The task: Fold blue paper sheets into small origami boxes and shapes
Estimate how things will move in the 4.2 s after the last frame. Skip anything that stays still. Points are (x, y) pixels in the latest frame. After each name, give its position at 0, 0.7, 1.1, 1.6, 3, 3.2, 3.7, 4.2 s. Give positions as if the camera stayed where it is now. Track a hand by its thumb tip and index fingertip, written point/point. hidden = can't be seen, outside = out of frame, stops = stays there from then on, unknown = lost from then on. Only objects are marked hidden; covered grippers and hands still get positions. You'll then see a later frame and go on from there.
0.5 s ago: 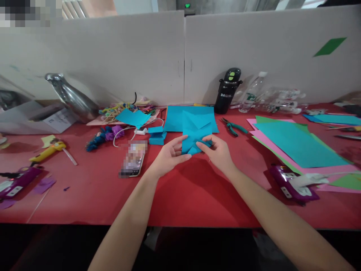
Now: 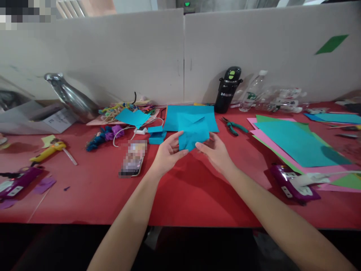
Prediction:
partly folded blue paper sheet: (193, 132) (203, 127) (207, 124) (210, 122) (210, 122) (212, 120) (208, 124) (212, 120)
left hand: (190, 151)/(185, 132) (188, 151)/(188, 146) (191, 147)/(190, 150) (192, 147)/(189, 147) (191, 146)/(190, 150) stops
right hand: (196, 144)/(201, 136) (201, 138)/(201, 141) stops

